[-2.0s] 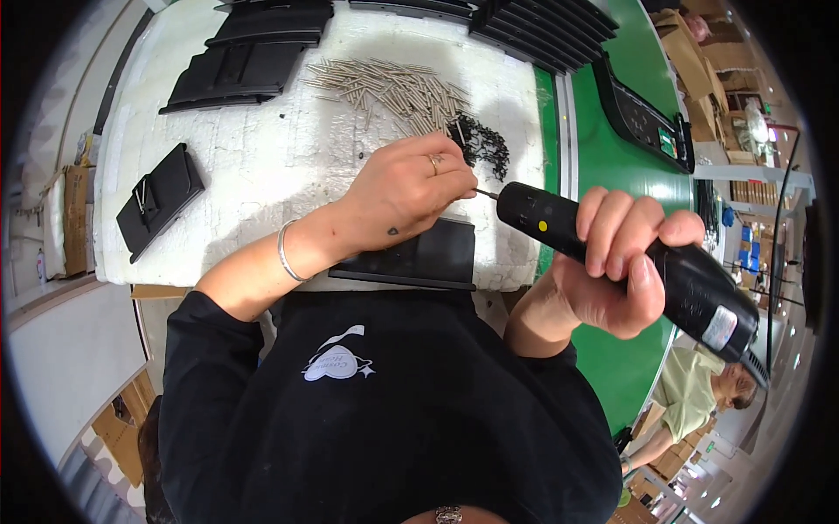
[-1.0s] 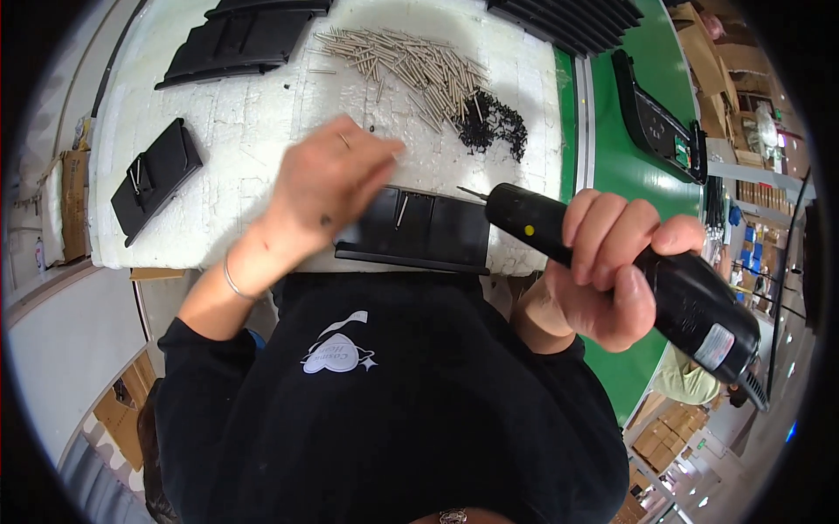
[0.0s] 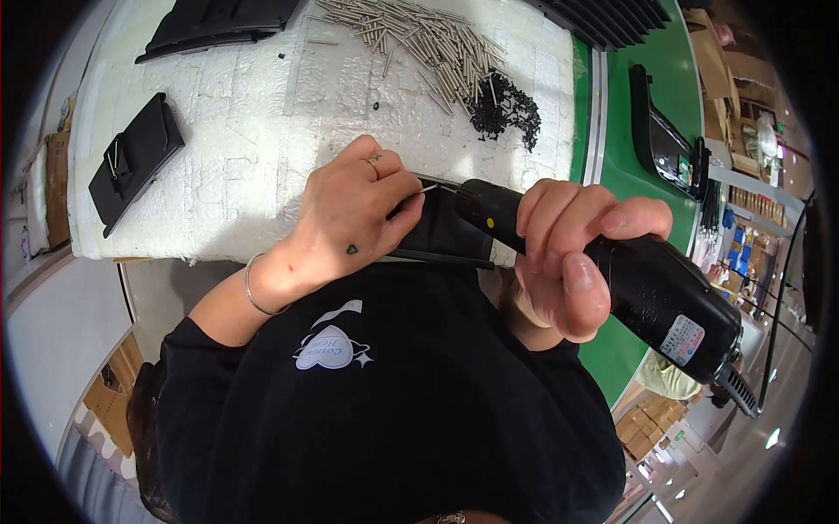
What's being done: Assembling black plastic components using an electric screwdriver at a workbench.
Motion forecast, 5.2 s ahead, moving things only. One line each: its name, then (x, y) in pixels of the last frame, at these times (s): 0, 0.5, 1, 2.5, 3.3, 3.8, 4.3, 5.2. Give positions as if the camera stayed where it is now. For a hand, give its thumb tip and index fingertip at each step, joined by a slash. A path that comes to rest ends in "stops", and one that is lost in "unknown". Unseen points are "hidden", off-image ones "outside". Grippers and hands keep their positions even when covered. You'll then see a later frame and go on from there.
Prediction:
black electric screwdriver: (606, 269) (599, 252) (630, 234) (658, 211) (656, 247) (658, 208) (664, 203) (665, 285)
black plastic panel: (426, 225) (426, 225) (426, 225) (139, 114) (127, 160) stops
black plastic panel: hidden hidden hidden hidden (247, 9) (237, 9) (399, 198) (399, 206)
left hand: (412, 197)/(409, 194) (414, 207)/(416, 201) (411, 211)/(409, 200) (161, 158)/(124, 79) (197, 50)/outside (197, 59)/outside (404, 209)/(419, 123) (442, 174)/(457, 157)
right hand: (556, 264)/(624, 224) (502, 249)/(572, 204) (597, 227)/(646, 179) (676, 208)/(693, 178) (663, 235)/(685, 201) (645, 185)/(669, 145) (670, 190)/(699, 144) (654, 309)/(707, 254)

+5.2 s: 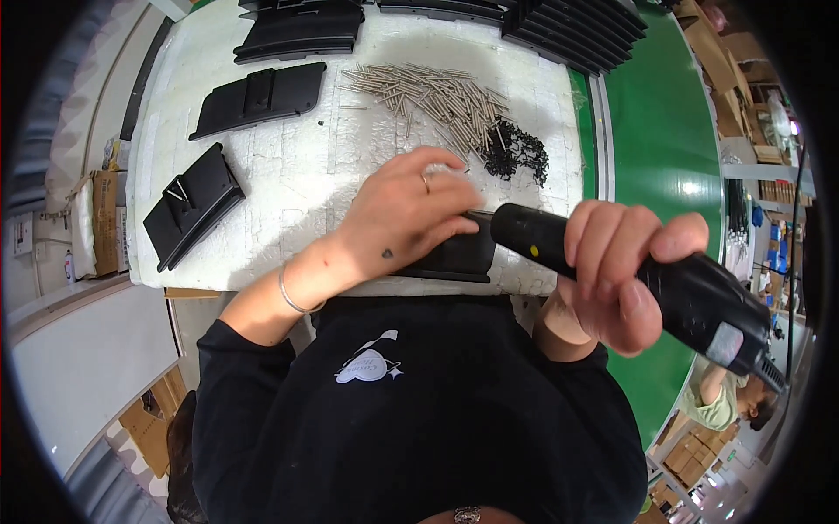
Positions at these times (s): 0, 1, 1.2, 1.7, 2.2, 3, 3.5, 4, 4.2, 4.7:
black electric screwdriver: (636, 275) (603, 241) (577, 227) (559, 218) (527, 229) (649, 186) (640, 185) (663, 220) (673, 242) (669, 256)
thin metal spring: hidden (413, 213) (409, 213) (410, 212) (411, 217) (418, 230) stops
left hand: (462, 215)/(471, 200) (396, 227)/(401, 217) (394, 229)/(399, 219) (399, 236)/(404, 224) (409, 251)/(415, 237) (414, 254)/(413, 245) (454, 225)/(451, 216) (507, 190)/(513, 175) (515, 184)/(526, 173) (512, 196)/(509, 187)
right hand: (628, 298)/(675, 240) (589, 243)/(620, 182) (546, 228)/(579, 167) (520, 219)/(556, 158) (443, 229)/(482, 176) (622, 165)/(639, 120) (616, 160)/(632, 135) (659, 211)/(678, 169) (677, 237)/(707, 190) (675, 270)/(719, 224)

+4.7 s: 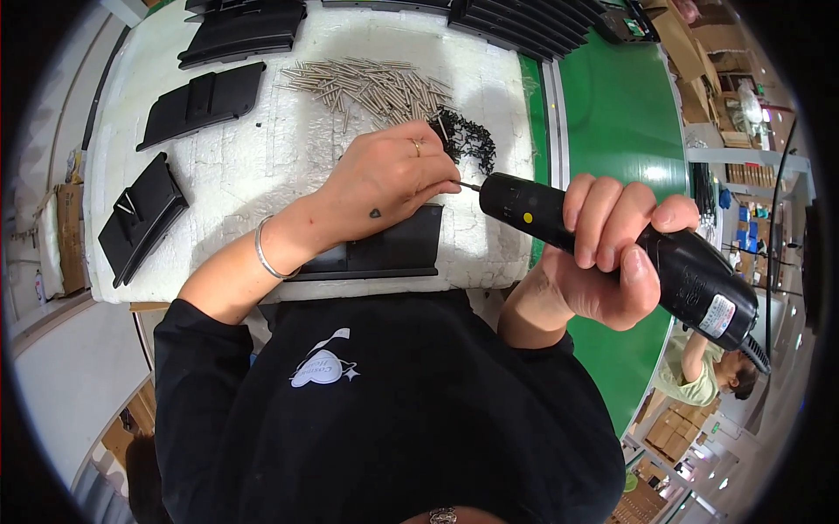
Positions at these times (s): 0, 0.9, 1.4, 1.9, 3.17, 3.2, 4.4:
black electric screwdriver: (623, 246) (594, 253) (550, 248) (526, 237) (486, 208) (490, 204) (579, 257)
left hand: (453, 188)/(450, 179) (346, 129)/(338, 124) (361, 216)/(359, 206) (365, 222)/(363, 213) (366, 228)/(363, 221) (366, 229)/(362, 222) (398, 211)/(403, 182)
right hand: (631, 260)/(682, 209) (584, 251)/(624, 195) (528, 254)/(570, 197) (480, 245)/(531, 185) (410, 212)/(440, 160) (425, 204)/(450, 146) (631, 310)/(677, 238)

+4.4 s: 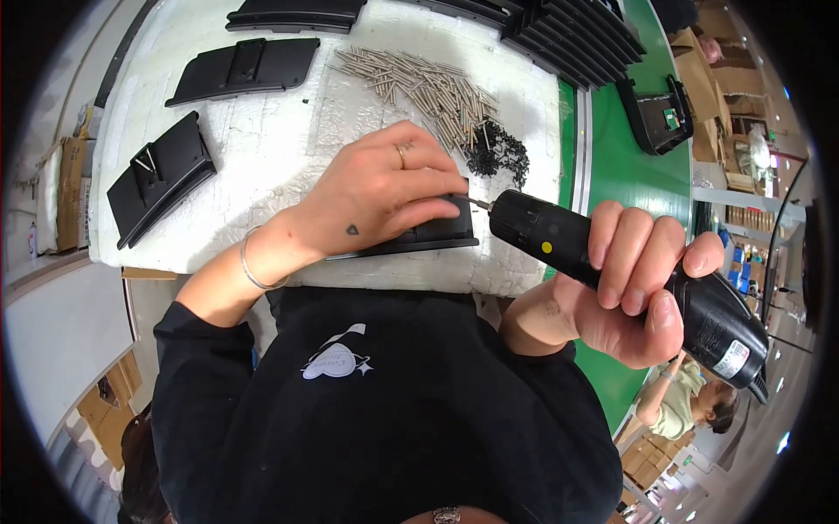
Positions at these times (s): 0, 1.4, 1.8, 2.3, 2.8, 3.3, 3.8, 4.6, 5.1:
black electric screwdriver: (629, 269) (601, 302) (628, 294) (613, 271) (599, 247) (594, 247) (588, 251) (542, 207) (521, 198)
thin metal spring: hidden hidden hidden (391, 111) (363, 131) (336, 151) (345, 162) (372, 181) (369, 187)
left hand: (441, 209)/(453, 182) (436, 213)/(444, 200) (374, 90)/(393, 82) (376, 112)/(388, 91) (360, 144)/(362, 132) (328, 157)/(339, 137) (330, 171)/(333, 160) (371, 199)/(366, 197) (381, 210)/(377, 206)
right hand: (664, 315)/(704, 261) (614, 348)/(664, 309) (636, 322)/(678, 282) (618, 300)/(663, 249) (603, 271)/(644, 214) (592, 267)/(631, 213) (583, 272)/(626, 215) (488, 201)/(536, 142) (431, 187)/(470, 132)

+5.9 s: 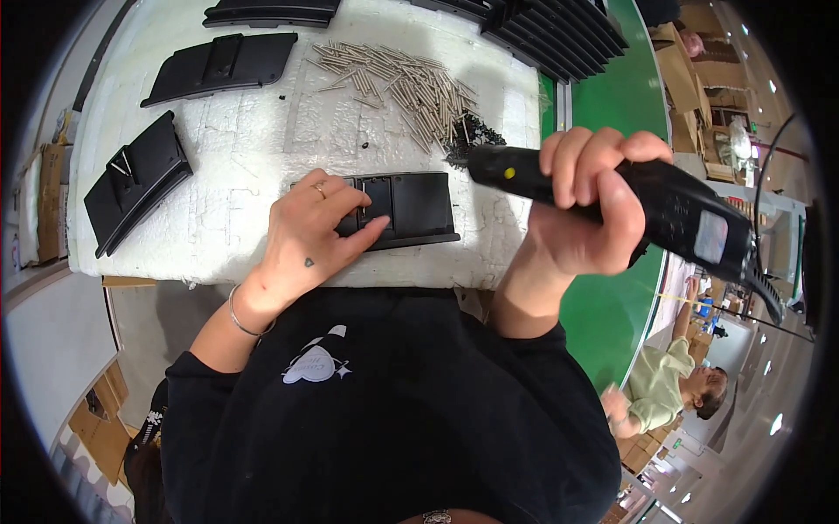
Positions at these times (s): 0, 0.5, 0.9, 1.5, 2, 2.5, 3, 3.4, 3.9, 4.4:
black electric screwdriver: (616, 196) (579, 204) (615, 256) (609, 302) (598, 264) (587, 254) (561, 238) (550, 225) (526, 248) (527, 235)
black plastic panel: (391, 210) (389, 235) stops
thin metal spring: hidden hidden hidden hidden hidden (389, 184) (391, 204) stops
left hand: (370, 221)/(364, 200) (366, 273)/(399, 210) (432, 245)/(449, 196) (425, 228)/(429, 212) (369, 112)/(371, 105) (376, 189)/(378, 175) (372, 217)/(374, 208) (372, 217)/(373, 207) (376, 226)/(373, 219) (374, 223)/(368, 218)
right hand: (603, 177)/(630, 132) (557, 184)/(573, 156) (642, 265)/(666, 224) (603, 334)/(655, 293) (602, 279)/(635, 232) (586, 264)/(624, 218) (529, 240)/(571, 192) (515, 224)/(552, 178) (436, 253)/(484, 205) (431, 231)/(479, 190)

